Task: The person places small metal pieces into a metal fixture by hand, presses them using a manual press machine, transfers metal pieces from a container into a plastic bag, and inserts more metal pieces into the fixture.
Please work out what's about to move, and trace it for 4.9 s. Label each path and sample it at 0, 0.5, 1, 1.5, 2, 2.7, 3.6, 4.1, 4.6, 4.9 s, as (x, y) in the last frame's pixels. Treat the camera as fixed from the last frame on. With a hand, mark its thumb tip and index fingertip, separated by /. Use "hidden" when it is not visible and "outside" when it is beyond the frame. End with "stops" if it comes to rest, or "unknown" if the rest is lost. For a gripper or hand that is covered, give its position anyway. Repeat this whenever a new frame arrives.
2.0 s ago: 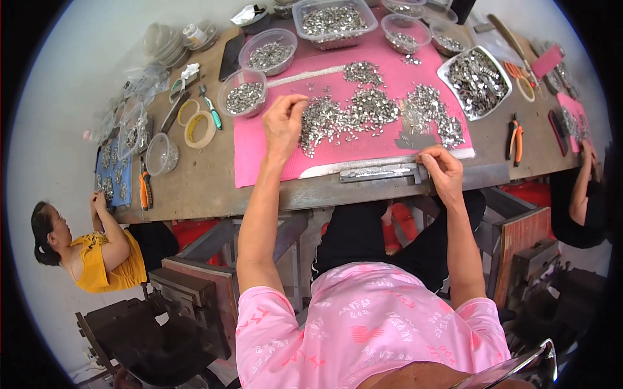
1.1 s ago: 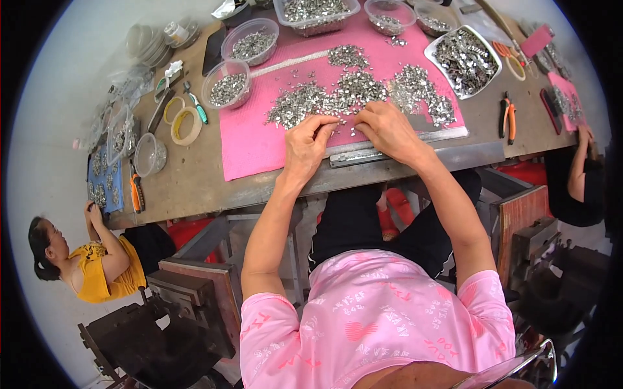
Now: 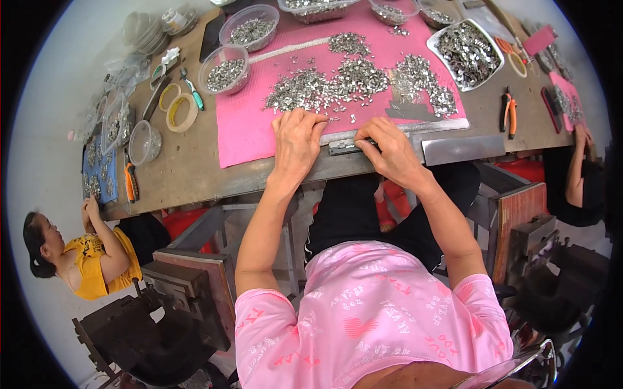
left hand: (324, 125)/(322, 120) (326, 128)/(325, 124) (340, 143)/(339, 139) (345, 145)/(344, 142) (344, 146)/(343, 142) (334, 124)/(331, 119) (353, 144)/(352, 140) (356, 149)/(356, 143) (327, 112)/(325, 108) (328, 114)/(326, 111)
right hand: (360, 142)/(363, 139) (358, 143)/(361, 140) (361, 142)/(361, 135) (360, 121)/(365, 117) (356, 121)/(358, 117) (368, 119)/(367, 117) (369, 143)/(371, 138) (370, 146)/(369, 142) (368, 151)/(367, 144) (368, 136)/(366, 130)

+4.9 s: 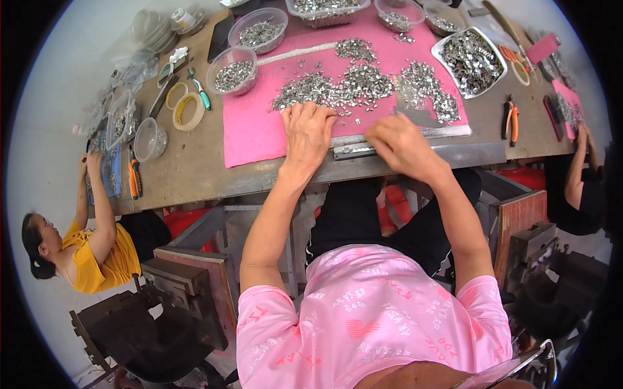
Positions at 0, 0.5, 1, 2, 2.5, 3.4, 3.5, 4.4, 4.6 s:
long metal fixture: (370, 150) (370, 150) (370, 150) (370, 150) (370, 150) (370, 150) (370, 150) (381, 146) (382, 146)
left hand: (333, 118)/(331, 115) (364, 145)/(363, 141) (368, 149)/(367, 144) (344, 119)/(340, 115) (367, 139)/(367, 137) (354, 128)/(350, 120) (342, 118)/(336, 112) (350, 124)/(351, 121) (349, 126)/(351, 125)
right hand: (372, 140)/(370, 135) (378, 135)/(379, 132) (382, 150)/(381, 145) (365, 117)/(365, 114) (393, 120)/(394, 118) (391, 141)/(394, 138) (388, 144)/(391, 141) (408, 138)/(408, 132) (409, 137)/(409, 132)

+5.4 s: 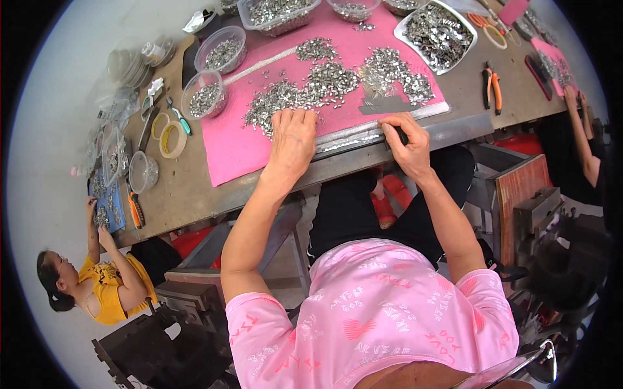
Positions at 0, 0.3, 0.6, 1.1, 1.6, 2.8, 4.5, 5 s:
long metal fixture: (356, 140) (360, 140) (363, 140) (366, 139) (357, 142) (544, 228) (551, 222) (545, 225)
left hand: (315, 126)/(312, 123) (322, 127)/(322, 124) (348, 140)/(347, 138) (351, 149)/(350, 142) (316, 160)/(308, 141) (543, 205)/(550, 201) (528, 259)/(549, 226) (548, 209)/(558, 204)

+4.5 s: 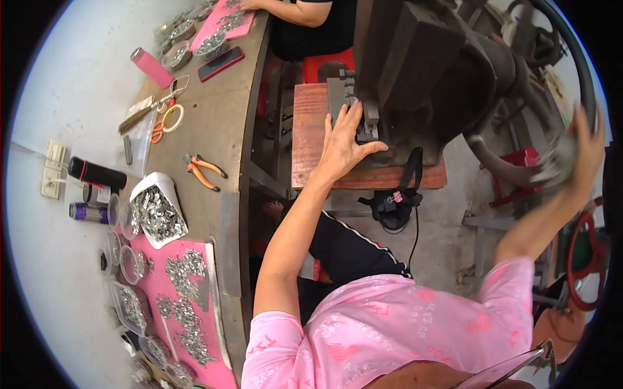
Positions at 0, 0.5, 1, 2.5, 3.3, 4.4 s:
long metal fixture: (364, 115) (371, 117) (367, 141) (219, 311) (223, 317) (223, 317)
narrow metal fixture bar: hidden hidden hidden (228, 332) (227, 352) (229, 361)
press handwheel: (531, 92) (529, 105) (524, 124) hidden hidden hidden
left hand: (407, 151)/(380, 101) (361, 95)/(360, 73) (365, 147)/(360, 132) (233, 326)/(219, 330) (216, 318)/(202, 330) (219, 329)/(205, 338)

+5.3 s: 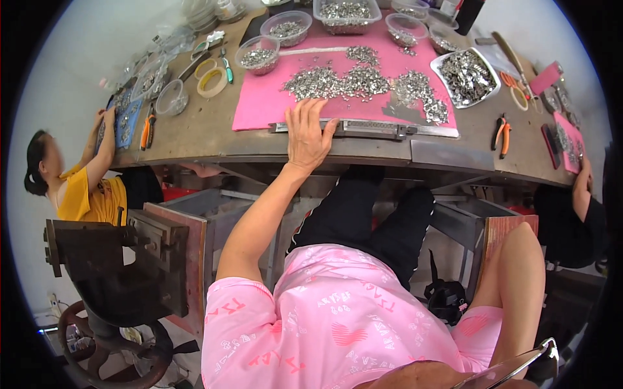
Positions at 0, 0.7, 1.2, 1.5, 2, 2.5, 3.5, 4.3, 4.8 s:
long-handled straw brush: (512, 58) (512, 58) (512, 58) (512, 58) (512, 58) (512, 58) (514, 58) (536, 77) (536, 77)
left hand: (334, 120)/(322, 101) (309, 127)/(306, 102) (306, 114)/(303, 86) (276, 157)/(278, 124) (259, 175)/(258, 147) (264, 183)/(261, 160) (318, 158)/(310, 142) (342, 161)/(344, 136) (304, 182)/(318, 164)
right hand: (523, 270)/(528, 265) (543, 164)/(546, 153) (396, 142)/(399, 128) (395, 140)/(398, 137) (426, 89)/(431, 84) (483, 135)/(495, 125) (522, 100)/(526, 90) (515, 88)/(517, 77) (485, 56)/(483, 49)

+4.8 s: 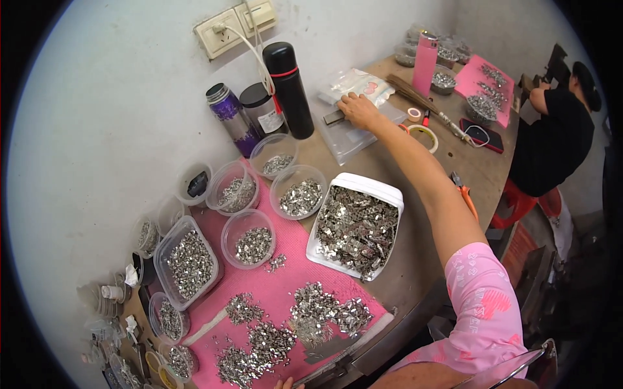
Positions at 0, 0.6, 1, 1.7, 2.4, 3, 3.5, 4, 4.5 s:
clear plastic bag: (358, 129) (358, 129) (360, 135) hidden hidden hidden (315, 297) (224, 344) (271, 279)
white container of metal pieces: (355, 227) (355, 227) (355, 227) (355, 227) (355, 227) (355, 227) (355, 227) (356, 231) (400, 244)
gray rectangular bar: (339, 116) (408, 99) hidden hidden hidden hidden (407, 104) stops
left hand: outside/(300, 380) outside/(305, 383) outside/(315, 382) (320, 348)/(310, 339) (376, 231)/(376, 206) (372, 255)/(376, 245) (234, 269)/(238, 268) (109, 332)/(125, 331) (165, 264)/(176, 248)
right hand: (350, 115)/(343, 108) (407, 99)/(408, 97) (379, 104)/(386, 99) (498, 108)/(493, 104) (536, 192)/(528, 189) (511, 200)/(501, 195) (367, 177)/(361, 178) (366, 214)/(358, 193) (427, 241)/(415, 216)

